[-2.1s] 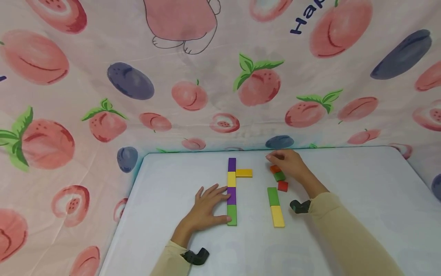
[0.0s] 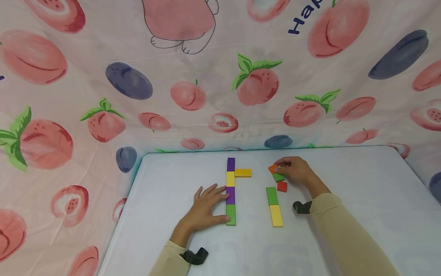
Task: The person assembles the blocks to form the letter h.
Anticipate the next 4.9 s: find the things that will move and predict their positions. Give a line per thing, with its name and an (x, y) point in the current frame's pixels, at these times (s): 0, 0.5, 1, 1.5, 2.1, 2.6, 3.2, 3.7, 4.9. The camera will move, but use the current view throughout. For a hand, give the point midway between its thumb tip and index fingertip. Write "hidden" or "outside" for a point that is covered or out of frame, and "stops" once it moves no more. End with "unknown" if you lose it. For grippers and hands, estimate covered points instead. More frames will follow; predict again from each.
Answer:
small orange square block: (273, 169) (274, 169) (274, 169) (274, 170) (270, 170) (265, 171) (261, 175) (259, 175) (257, 174)
right hand: (276, 168) (276, 168) (275, 168) (275, 168) (270, 167) (266, 167) (260, 170) stops

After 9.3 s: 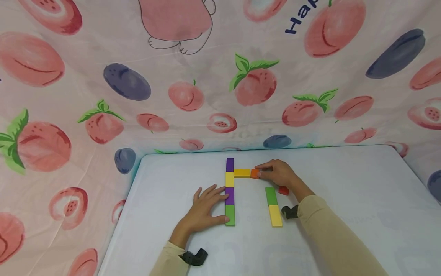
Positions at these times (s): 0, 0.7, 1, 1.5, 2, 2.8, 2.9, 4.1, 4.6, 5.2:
small green square block: hidden (277, 180) (277, 180) (277, 179) (276, 179) (276, 179) (275, 179) (265, 176) stops
right hand: (258, 171) (273, 169) (278, 173) (278, 177) (277, 178) (276, 177) (276, 177) (265, 173) stops

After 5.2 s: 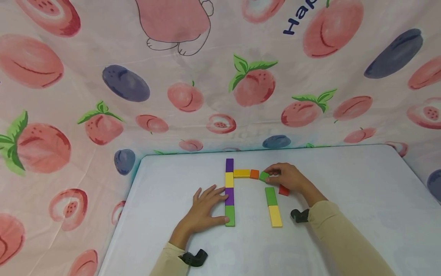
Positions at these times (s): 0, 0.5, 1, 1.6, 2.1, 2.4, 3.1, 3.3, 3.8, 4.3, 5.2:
right hand: (266, 176) (266, 176) (266, 176) (265, 176) (265, 176) (265, 176) (266, 175) (267, 175) (276, 175) (283, 183) (284, 189)

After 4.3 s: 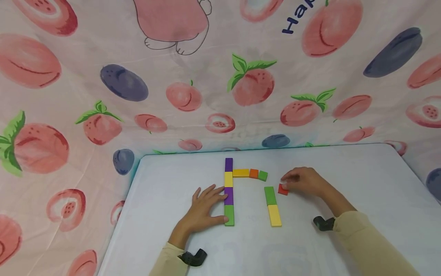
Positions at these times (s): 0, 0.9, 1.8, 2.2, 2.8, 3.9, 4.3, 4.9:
small red square block: (283, 189) (283, 189) (284, 189) (281, 184) (271, 181) (268, 183) stops
right hand: (282, 183) (283, 188) (285, 187) (281, 181) (271, 178) stops

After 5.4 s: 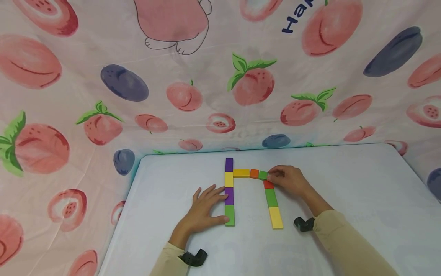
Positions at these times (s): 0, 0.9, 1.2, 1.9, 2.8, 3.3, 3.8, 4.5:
right hand: (269, 176) (268, 175) (271, 178) (271, 182) (272, 184) (274, 192) (273, 206) (272, 202)

